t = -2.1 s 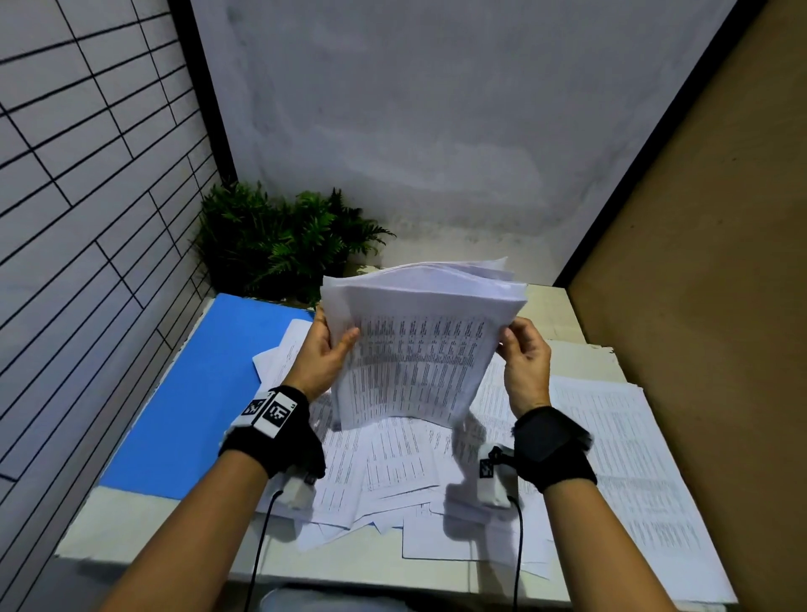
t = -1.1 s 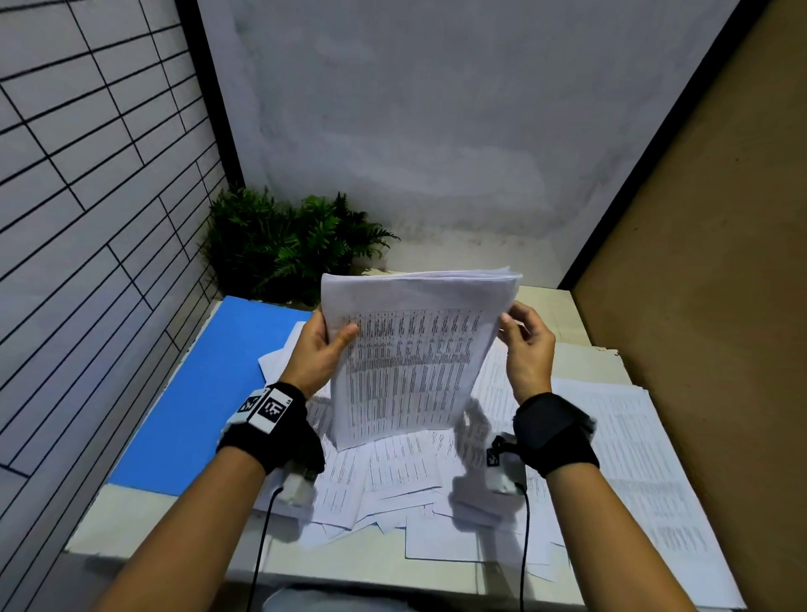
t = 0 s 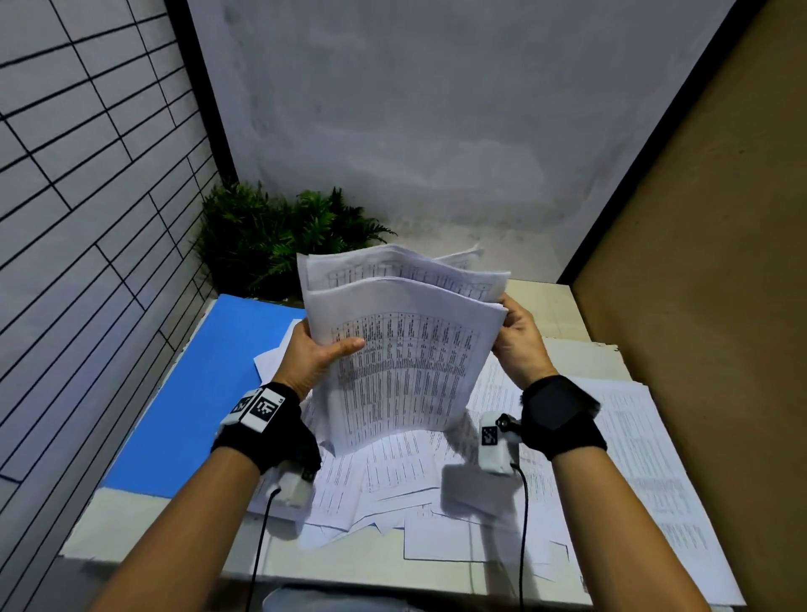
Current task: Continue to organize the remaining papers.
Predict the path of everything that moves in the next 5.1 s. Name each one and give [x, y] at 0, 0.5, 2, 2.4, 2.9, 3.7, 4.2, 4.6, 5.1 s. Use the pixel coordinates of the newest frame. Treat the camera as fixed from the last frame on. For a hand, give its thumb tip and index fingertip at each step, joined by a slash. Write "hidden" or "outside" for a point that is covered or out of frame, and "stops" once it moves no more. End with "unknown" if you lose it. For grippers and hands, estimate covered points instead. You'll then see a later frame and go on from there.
left hand: [366, 345]/[354, 316] [360, 337]/[353, 322] [344, 317]/[338, 300] [362, 330]/[348, 307] [362, 330]/[355, 316] [368, 328]/[359, 320] [367, 328]/[356, 315] [349, 344]/[347, 334] [344, 358]/[349, 347]
right hand: [467, 320]/[465, 304] [518, 275]/[491, 274] [474, 325]/[464, 311] [468, 325]/[482, 291] [480, 318]/[471, 309] [493, 315]/[492, 291] [482, 327]/[481, 311] [486, 344]/[477, 328] [472, 372]/[459, 360]

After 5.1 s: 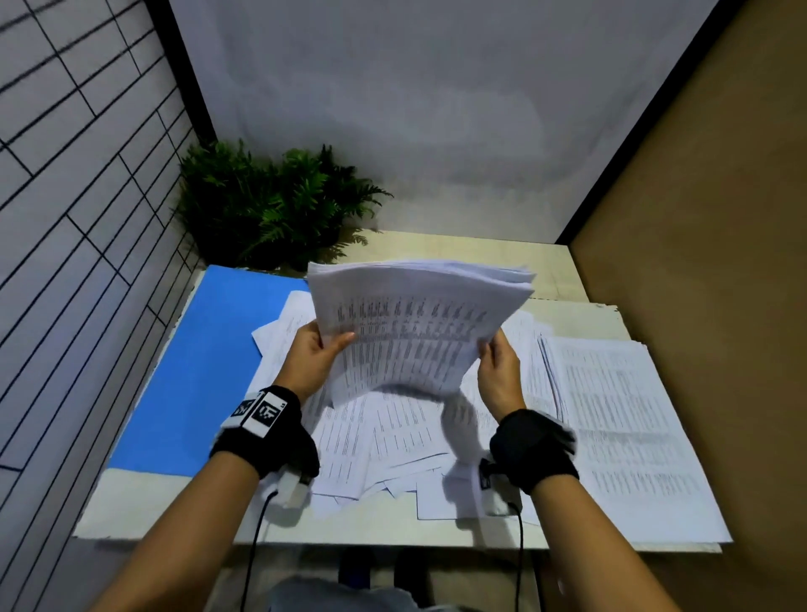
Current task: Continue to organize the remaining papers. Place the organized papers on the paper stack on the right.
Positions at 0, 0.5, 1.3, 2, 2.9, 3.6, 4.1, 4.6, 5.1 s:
batch of printed papers: [410, 331] [536, 349] [646, 439] [639, 425] stops
batch of printed papers: [372, 429] [372, 429] [372, 429] [427, 383] [358, 365] [375, 338] [394, 333] [405, 315] [416, 343]
left hand: [351, 331]/[355, 320] [467, 346]/[461, 321] [570, 432]/[562, 422] [381, 380]/[369, 364] [317, 383]/[287, 348] [333, 344]/[310, 333] [350, 352]/[335, 310] [358, 320]/[342, 295] [379, 334]/[368, 286]
right hand: [483, 340]/[468, 329] [608, 354]/[597, 352] [689, 445]/[701, 419] [525, 394]/[546, 378] [385, 385]/[406, 367] [420, 366]/[438, 368] [436, 332]/[441, 309] [455, 310]/[458, 288] [463, 302]/[477, 276]

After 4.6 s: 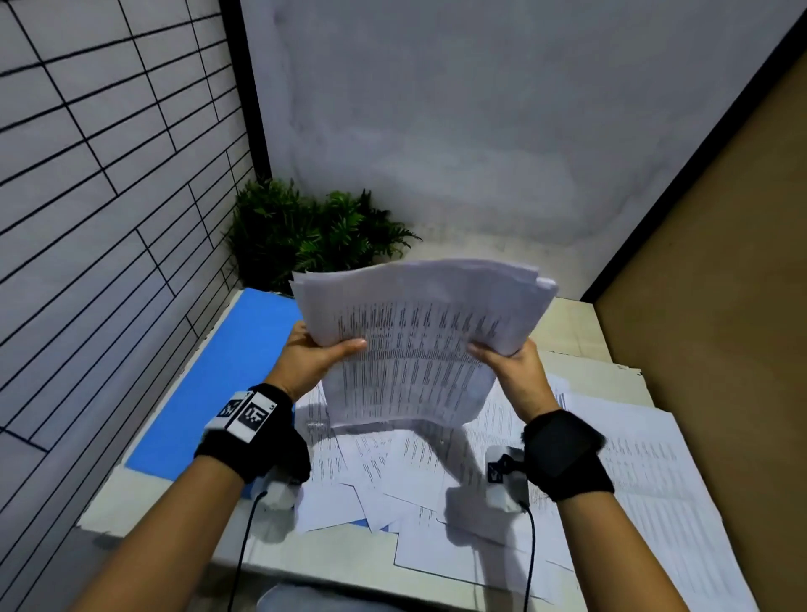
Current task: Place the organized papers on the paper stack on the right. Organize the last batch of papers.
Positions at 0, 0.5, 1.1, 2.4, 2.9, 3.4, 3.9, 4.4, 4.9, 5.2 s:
batch of printed papers: [414, 346] [419, 372] [417, 374] [586, 425] [627, 506] [624, 507] [657, 506] stops
batch of printed papers: [410, 473] [410, 473] [410, 473] [410, 473] [410, 473] [410, 473] [507, 428] [410, 386] [415, 374] [416, 372]
left hand: [371, 347]/[359, 322] [386, 359]/[383, 315] [384, 343]/[380, 326] [543, 429]/[537, 408] [594, 498]/[579, 474] [565, 479]/[542, 442] [347, 421]/[325, 389] [332, 401]/[310, 375] [339, 410]/[328, 397] [379, 417]/[369, 408]
right hand: [464, 349]/[469, 327] [472, 341]/[488, 318] [491, 343]/[517, 282] [676, 443]/[671, 435] [725, 535]/[724, 518] [688, 515]/[713, 488] [528, 464]/[555, 454] [494, 451]/[551, 452] [507, 452]/[512, 443] [476, 438]/[500, 424]

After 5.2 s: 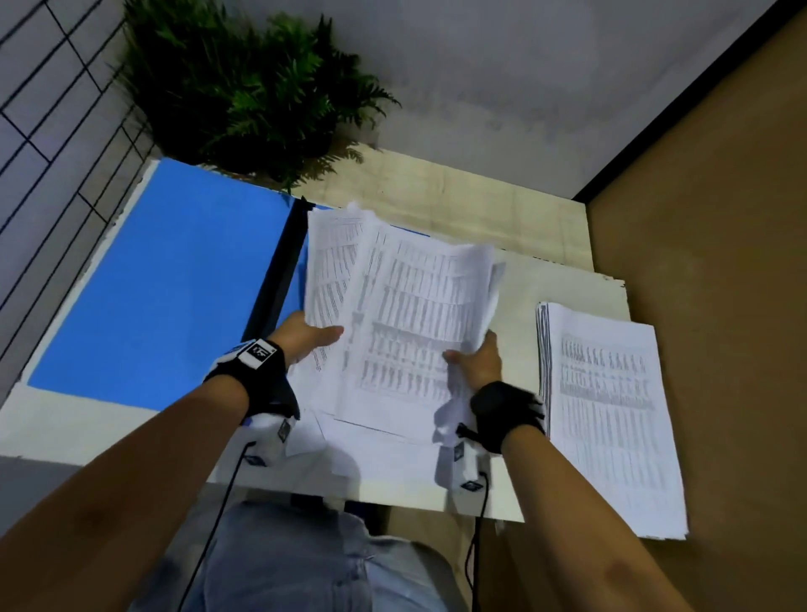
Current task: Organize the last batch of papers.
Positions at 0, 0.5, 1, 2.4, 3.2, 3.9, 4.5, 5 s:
batch of printed papers: [397, 331] [410, 332] [430, 332] [415, 277] [406, 268] [411, 268] [414, 292] [413, 275]
left hand: [343, 329]/[332, 317] [362, 345]/[346, 331] [374, 329]/[365, 337] [392, 329]/[373, 277] [366, 298]/[357, 258] [366, 347]/[362, 251] [366, 341]/[365, 268] [389, 308]/[376, 247]
right hand: [450, 352]/[476, 336] [465, 358]/[476, 354] [482, 366]/[483, 364] [480, 340]/[493, 315] [475, 320]/[479, 294] [502, 322]/[512, 288] [496, 335]/[498, 295] [487, 305]/[500, 276]

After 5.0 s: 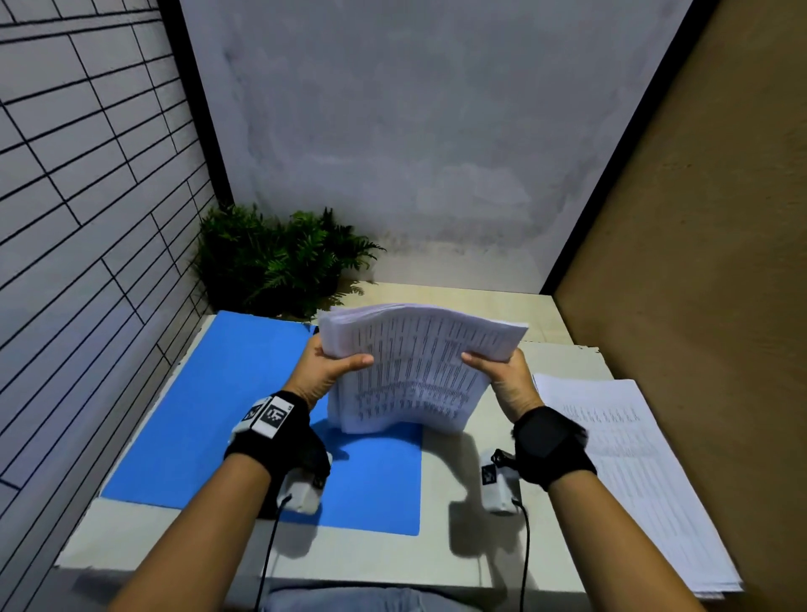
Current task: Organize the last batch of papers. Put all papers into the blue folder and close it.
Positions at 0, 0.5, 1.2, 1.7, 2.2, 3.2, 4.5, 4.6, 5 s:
batch of printed papers: [414, 368] [407, 357] [408, 351] [410, 345] [410, 355] [410, 348] [607, 470] stops
left hand: [384, 360]/[372, 329] [369, 338]/[358, 324] [352, 326]/[347, 304] [343, 319]/[338, 308] [349, 324]/[338, 301] [345, 350]/[343, 331] [556, 445]/[533, 428] [567, 445]/[539, 429] [576, 449]/[545, 428]
right hand: [457, 358]/[464, 338] [459, 348]/[462, 335] [461, 337]/[463, 317] [468, 329]/[470, 310] [470, 338]/[474, 325] [467, 370]/[462, 355] [668, 474]/[679, 453] [660, 477]/[676, 449] [658, 478]/[668, 455]

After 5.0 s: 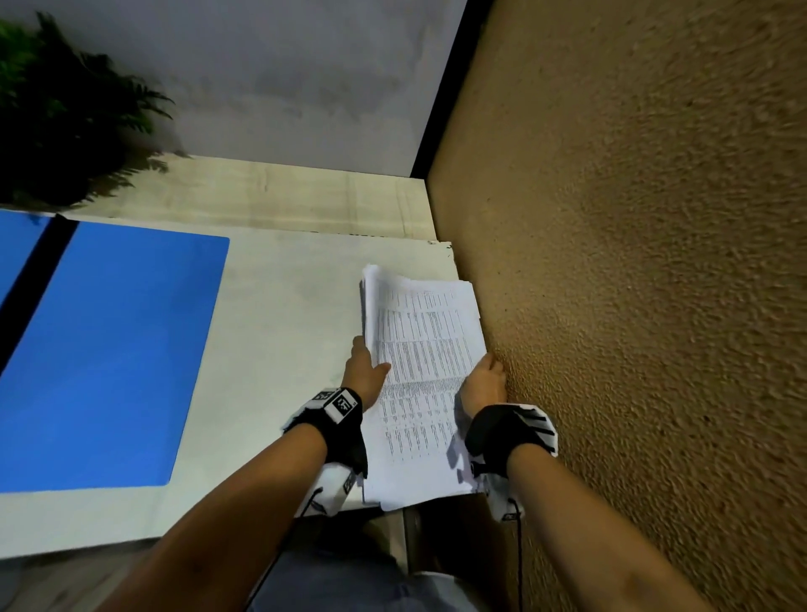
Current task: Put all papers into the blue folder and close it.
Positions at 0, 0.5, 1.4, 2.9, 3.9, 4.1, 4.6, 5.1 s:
batch of printed papers: [424, 379] [359, 257] [307, 271] [120, 339] hidden hidden hidden hidden
blue folder: [101, 351] [101, 351] [101, 351] [103, 354] [232, 341] [236, 343] [249, 350] [141, 344]
left hand: [387, 362]/[364, 339] [285, 277]/[265, 244] [224, 257]/[201, 222] outside outside [8, 385]/outside [44, 400]/[0, 384] outside
right hand: [473, 382]/[490, 358] [416, 286]/[421, 270] [360, 291]/[365, 270] [164, 341]/[206, 322] [174, 366]/[173, 351] [175, 369]/[153, 376] [178, 362]/[216, 361] [47, 358]/[65, 350]

